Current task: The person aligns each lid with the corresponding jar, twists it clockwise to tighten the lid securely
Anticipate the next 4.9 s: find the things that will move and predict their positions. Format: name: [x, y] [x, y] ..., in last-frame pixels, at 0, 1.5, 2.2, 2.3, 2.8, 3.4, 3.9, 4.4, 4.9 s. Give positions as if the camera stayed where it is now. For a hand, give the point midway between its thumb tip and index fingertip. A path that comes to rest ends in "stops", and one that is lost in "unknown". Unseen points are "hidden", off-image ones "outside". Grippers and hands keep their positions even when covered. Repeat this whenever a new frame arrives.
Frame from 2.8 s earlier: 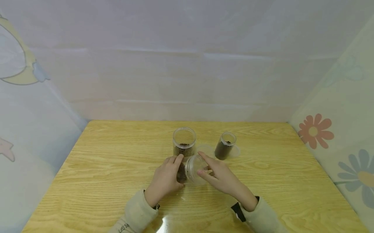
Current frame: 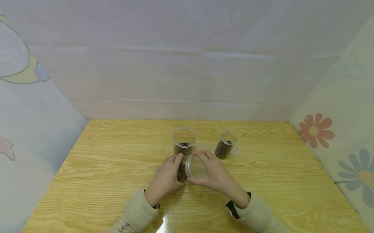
right hand: [193, 167] [195, 175] [195, 168] [196, 166] [196, 166] [196, 177] [196, 173] [196, 167] [197, 164]

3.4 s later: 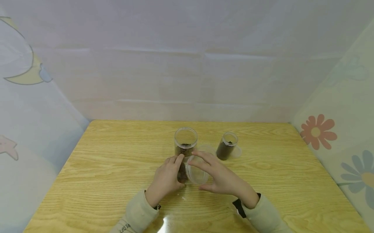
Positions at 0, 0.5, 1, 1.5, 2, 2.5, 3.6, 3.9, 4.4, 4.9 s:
right hand: [197, 178] [196, 174] [197, 168] [198, 165] [199, 164] [198, 178] [199, 166] [198, 173] [197, 178] [196, 172]

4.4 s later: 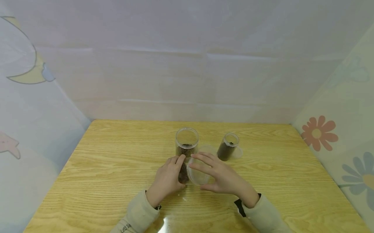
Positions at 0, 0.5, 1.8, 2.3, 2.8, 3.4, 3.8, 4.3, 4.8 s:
round translucent plastic lid: [199, 171] [199, 170] [200, 169] [198, 171] [198, 170] [198, 169] [198, 168] [197, 168] [192, 165]
right hand: [198, 178] [197, 173] [197, 165] [196, 176] [195, 173] [195, 171] [195, 170] [193, 170] [196, 166]

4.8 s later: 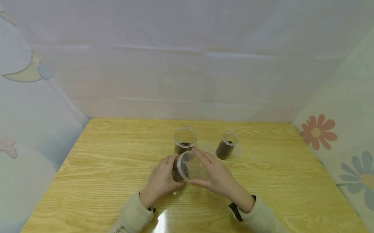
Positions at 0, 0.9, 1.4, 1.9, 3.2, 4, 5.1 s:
large clear jar of dark tea leaves: [178, 170] [166, 166] [153, 156] [147, 148] stops
round translucent plastic lid: [191, 165] [168, 156] [153, 147] [146, 139] [143, 135] stops
left hand: [185, 171] [170, 163] [157, 154] [152, 147] [149, 144] [140, 150] [161, 166]
right hand: [195, 166] [204, 161] [204, 161] [205, 162] [208, 164] [208, 164] [211, 173]

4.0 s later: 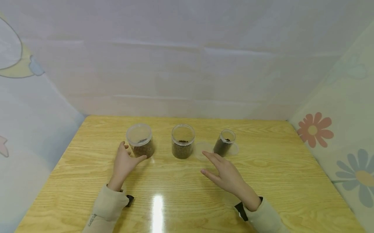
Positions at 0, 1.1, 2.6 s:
left hand: [137, 149] [158, 164] [176, 146]
right hand: [206, 162] [208, 171] [209, 169]

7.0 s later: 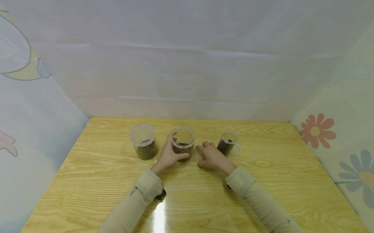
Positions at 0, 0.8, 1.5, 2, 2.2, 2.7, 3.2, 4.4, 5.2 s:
medium clear jar of dark tea leaves: [183, 144] [183, 146] [183, 154] [182, 160] [182, 162] [182, 165] [183, 167] [183, 168] [179, 169]
round translucent plastic lid: [201, 155] [204, 160] [210, 164] [212, 167] [211, 168] [209, 170] [208, 171] [200, 168] [194, 167]
left hand: [186, 142] [186, 147] [186, 155] [185, 163] [184, 165] [182, 168] [183, 170] stops
right hand: [200, 157] [203, 159] [207, 162] [209, 166] [208, 167] [207, 169] [206, 171] [196, 169] [190, 167]

